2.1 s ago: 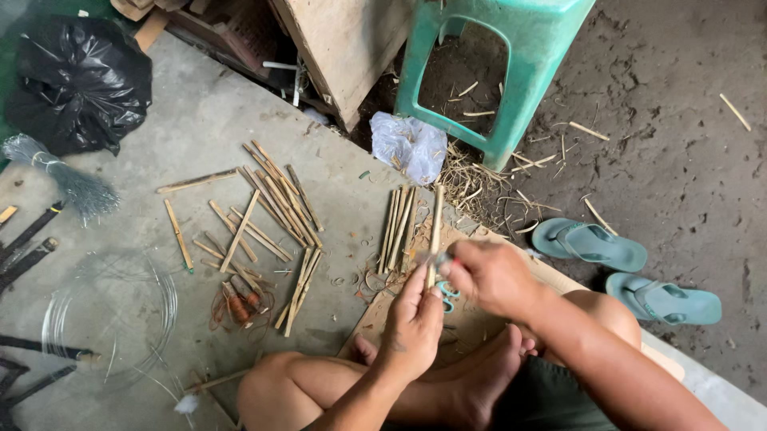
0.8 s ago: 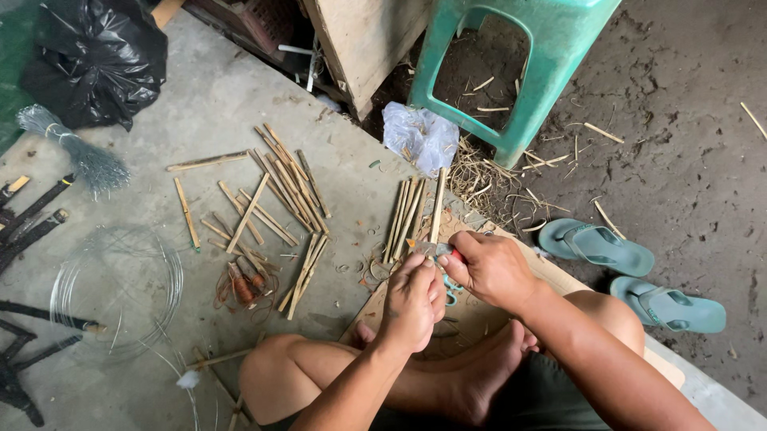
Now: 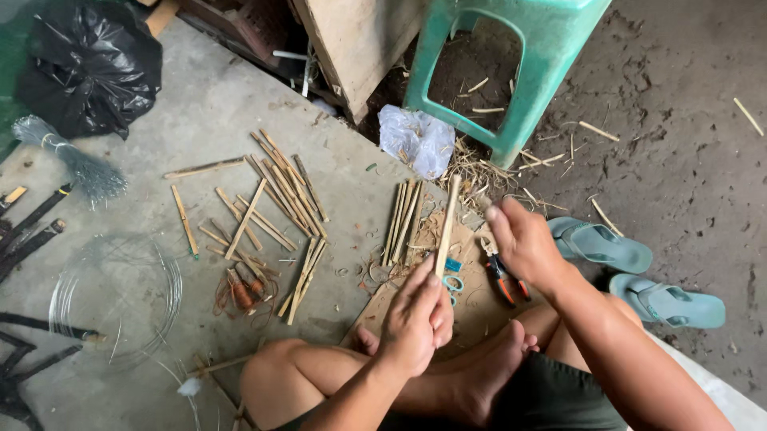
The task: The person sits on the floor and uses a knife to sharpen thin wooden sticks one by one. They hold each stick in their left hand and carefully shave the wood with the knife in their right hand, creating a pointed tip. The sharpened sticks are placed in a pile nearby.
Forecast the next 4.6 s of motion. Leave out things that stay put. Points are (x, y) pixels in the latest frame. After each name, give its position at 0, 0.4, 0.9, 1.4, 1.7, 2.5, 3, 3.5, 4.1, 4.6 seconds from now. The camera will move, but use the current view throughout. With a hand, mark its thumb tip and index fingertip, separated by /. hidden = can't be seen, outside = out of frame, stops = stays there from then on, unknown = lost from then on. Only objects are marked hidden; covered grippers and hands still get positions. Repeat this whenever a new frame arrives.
pale bamboo stick: (446, 238) (440, 246) (436, 257) (437, 247) (433, 249) (435, 254) (430, 249) (435, 258) (424, 248) (433, 260)
red-handled utility knife: (494, 212) (463, 264) (469, 241) (475, 239) (455, 274) (492, 200) (451, 260) (465, 217) (449, 278) (468, 232)
left hand: (433, 283)/(445, 255) (430, 279)/(440, 282) (428, 294)/(433, 266) (428, 282)/(435, 252) (429, 281)/(436, 253) (424, 293)/(438, 259) (420, 279)/(434, 256) (430, 295)/(435, 260) (415, 283)/(432, 257) (425, 304)/(435, 267)
right hand: (487, 218)/(499, 228) (448, 273)/(471, 268) (459, 244)/(479, 243) (469, 249)/(481, 249) (441, 279)/(462, 272) (484, 205)/(499, 217) (438, 265)/(459, 261) (458, 222)/(474, 223) (438, 283)/(457, 277) (463, 229)/(480, 230)

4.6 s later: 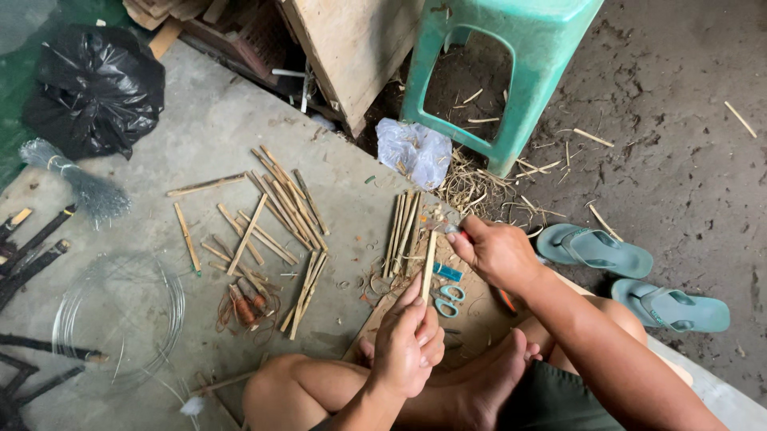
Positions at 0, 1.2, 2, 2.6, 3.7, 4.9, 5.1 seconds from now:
pale bamboo stick: (429, 262) (446, 278) (413, 284) (415, 267) (429, 275) (427, 270) (424, 269)
red-handled utility knife: (463, 233) (494, 212) (466, 228) (446, 273) (487, 215) (450, 284) (448, 291)
left hand: (423, 306)/(432, 269) (429, 308)/(449, 284) (407, 288)/(424, 260) (411, 283)/(416, 255) (423, 301)/(434, 267) (423, 296)/(435, 291) (423, 301)/(425, 273)
right hand: (458, 231)/(474, 231) (477, 220)/(472, 214) (467, 238)/(473, 194) (441, 283)/(452, 275) (482, 210)/(483, 226) (442, 293)/(448, 278) (441, 299)/(449, 282)

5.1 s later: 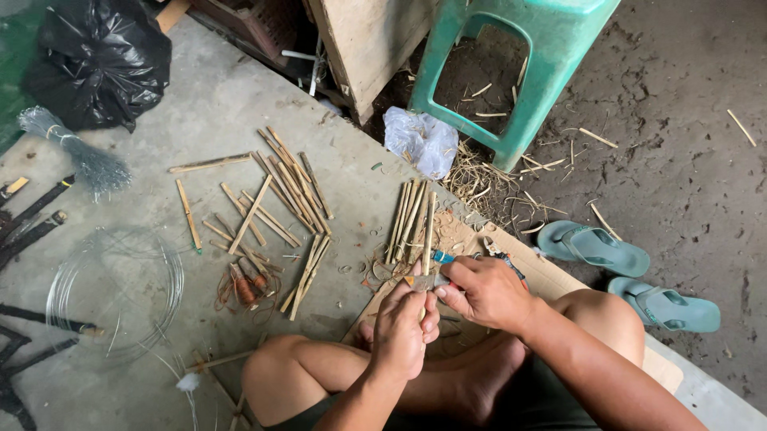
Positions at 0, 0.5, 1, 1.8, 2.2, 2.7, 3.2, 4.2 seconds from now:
red-handled utility knife: (448, 284) (448, 263) (474, 234) (452, 259) (448, 275) (450, 251) (455, 235) (443, 268)
left hand: (423, 293)/(426, 264) (422, 293)/(430, 268) (430, 294)/(431, 259) (430, 301)/(432, 268) (433, 297)/(447, 300) (430, 302)/(432, 268) (428, 304)/(429, 270) (420, 299)/(423, 267)
right hand: (441, 291)/(449, 275) (442, 274)/(456, 264) (469, 242)/(480, 247) (446, 265)/(462, 258) (441, 290)/(457, 278) (444, 262)/(461, 255) (447, 244)/(464, 240) (440, 276)/(458, 269)

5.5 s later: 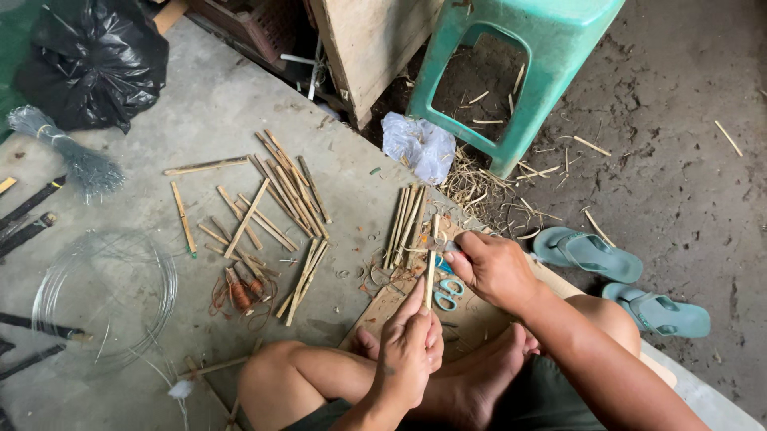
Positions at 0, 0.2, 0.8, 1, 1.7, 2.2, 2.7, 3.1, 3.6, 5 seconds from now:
pale bamboo stick: (429, 281) (443, 284) (426, 282) (432, 290) (422, 280) (426, 282) (431, 289) (442, 291) (397, 214) (365, 256)
red-handled utility knife: (454, 249) (469, 222) (447, 292) (464, 241) (449, 261) (505, 192) (463, 245) (499, 240) (470, 258) (474, 223)
left hand: (427, 313)/(429, 276) (436, 328)/(440, 291) (421, 307)/(436, 295) (428, 326)/(432, 289) (416, 301)/(425, 273) (419, 311)/(427, 279) (428, 316)/(435, 284) (420, 312)/(435, 297) (436, 238)/(429, 221) (393, 228)/(405, 222)
right hand: (449, 258)/(466, 255) (466, 222)/(481, 228) (439, 302)/(455, 291) (456, 247)/(475, 248) (442, 269)/(459, 265) (495, 201)/(510, 217) (462, 245)/(476, 246) (484, 248)/(476, 248) (449, 248)/(446, 259) (465, 226)/(471, 230)

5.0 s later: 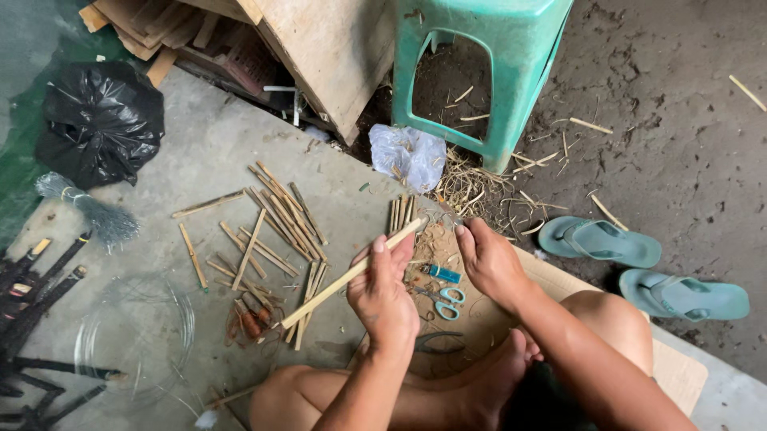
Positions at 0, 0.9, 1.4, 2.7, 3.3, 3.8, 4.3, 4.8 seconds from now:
pale bamboo stick: (354, 272) (354, 288) (345, 255) (410, 229) (425, 232) (425, 238) (423, 248) (432, 249)
red-handled utility knife: (464, 225) (465, 226) (457, 252) (471, 244) (446, 267) (450, 260) (454, 249) (469, 247)
left hand: (377, 242)/(390, 233) (389, 255)/(397, 251) (386, 249)/(389, 244) (410, 263)/(420, 245) (426, 278)/(431, 276) (426, 285)/(436, 279) (428, 297)/(431, 265) (433, 296)/(436, 271)
right hand: (455, 230)/(462, 231) (457, 231)/(450, 221) (434, 263)/(426, 257) (463, 253)/(469, 243) (442, 278)/(449, 263) (443, 271)/(450, 257) (448, 257)/(458, 247) (467, 254)/(481, 250)

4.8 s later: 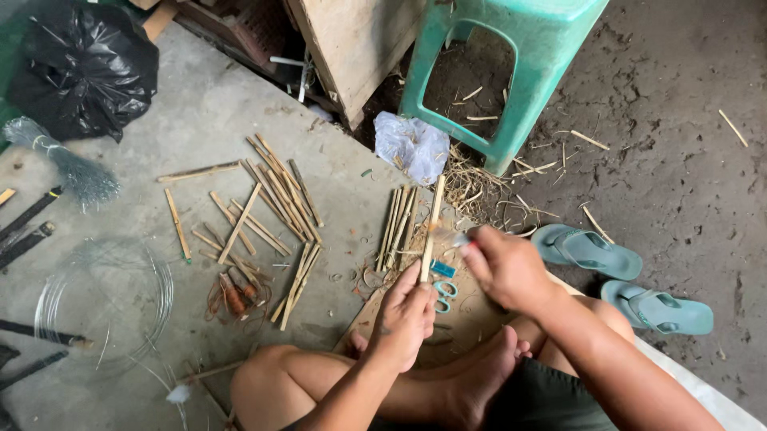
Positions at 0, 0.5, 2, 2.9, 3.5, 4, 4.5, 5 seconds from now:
red-handled utility knife: (467, 239) (446, 262) (456, 253) (447, 284) (466, 229) (477, 234) (460, 248) (461, 266)
left hand: (427, 286)/(431, 262) (426, 288)/(436, 272) (429, 291)/(438, 266) (431, 294)/(443, 282) (431, 306)/(438, 281) (426, 288)/(430, 261) (430, 297)/(435, 271) (429, 295)/(431, 270)
right hand: (465, 246)/(479, 244) (439, 270)/(454, 262) (446, 259)/(462, 254) (443, 291)/(454, 275) (457, 236)/(476, 235) (474, 241)/(487, 245) (452, 258)/(472, 253) (458, 271)/(473, 266)

